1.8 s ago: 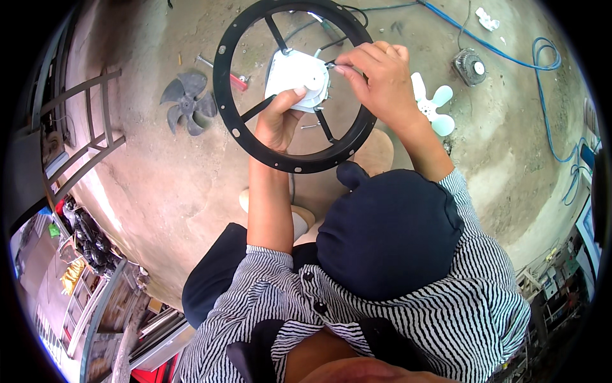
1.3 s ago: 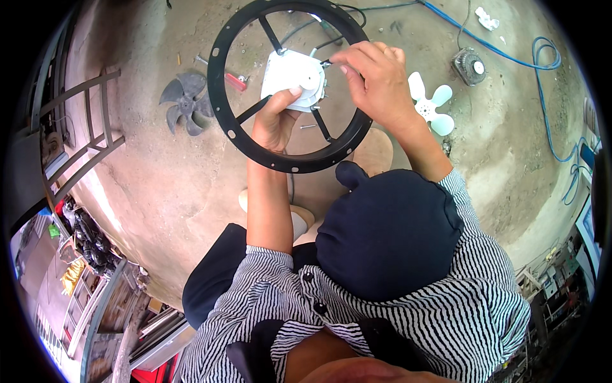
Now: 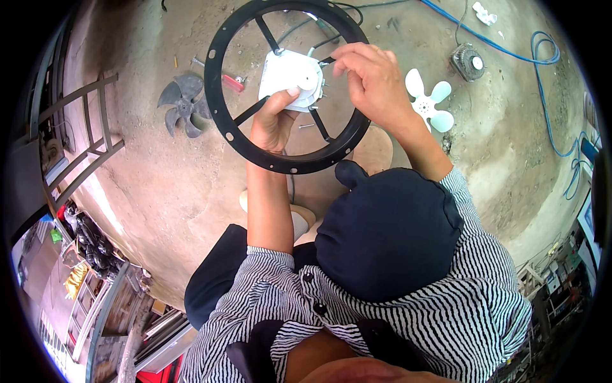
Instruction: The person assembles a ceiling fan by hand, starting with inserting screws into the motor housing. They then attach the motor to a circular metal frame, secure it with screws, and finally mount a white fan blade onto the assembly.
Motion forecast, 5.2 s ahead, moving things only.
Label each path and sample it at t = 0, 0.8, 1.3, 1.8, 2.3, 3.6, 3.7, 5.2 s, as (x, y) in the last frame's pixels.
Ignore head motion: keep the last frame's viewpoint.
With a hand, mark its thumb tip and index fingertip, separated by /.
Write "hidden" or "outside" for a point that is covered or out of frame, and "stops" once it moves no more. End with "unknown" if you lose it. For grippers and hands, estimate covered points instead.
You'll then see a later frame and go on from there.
black circular metal frame with silver fan motor: (291, 80) (289, 81) (288, 81) (288, 82) (292, 83) (292, 83) (292, 83) (279, 84)
left hand: (293, 87)/(297, 66) (291, 88)/(295, 66) (290, 89)/(294, 65) (289, 90)/(294, 65) (293, 90)/(298, 67) (293, 90)/(297, 67) (293, 91)/(297, 67) (277, 90)/(282, 65)
right hand: (354, 68)/(335, 58) (349, 68)/(331, 58) (345, 70)/(334, 64) (338, 71)/(329, 62) (335, 71)/(334, 64) (338, 71)/(332, 63) (338, 71)/(332, 64) (357, 56)/(363, 44)

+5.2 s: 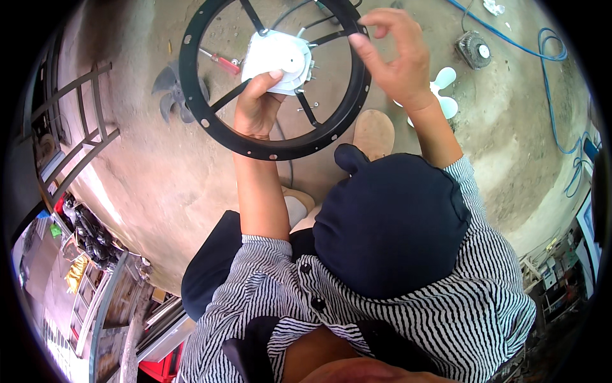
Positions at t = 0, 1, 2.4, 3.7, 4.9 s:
black circular metal frame with silver fan motor: (277, 64) (256, 52) (311, 95) (264, 74) (296, 70)
left hand: (275, 69)/(281, 45) (248, 54)/(270, 42) (302, 102)/(309, 72) (247, 72)/(246, 47) (298, 75)/(284, 48)
right hand: (361, 35)/(367, 23) (387, 56)/(384, 50) (295, 53)/(289, 54) (356, 39)/(352, 43) (353, 29)/(351, 18)

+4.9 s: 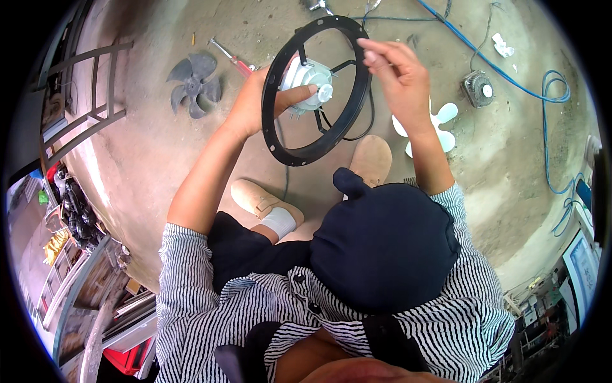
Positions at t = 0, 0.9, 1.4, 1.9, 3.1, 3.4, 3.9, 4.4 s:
left hand: (311, 91)/(302, 63) (324, 93)/(313, 79) (324, 94)/(315, 80) (325, 96)/(316, 82) (324, 93)/(311, 64) (321, 92)/(312, 74) stops
right hand: (369, 56)/(369, 45) (330, 72)/(331, 66) (331, 72)/(333, 68) (328, 76)/(336, 73) (325, 92)/(337, 62) (322, 94)/(332, 63) stops

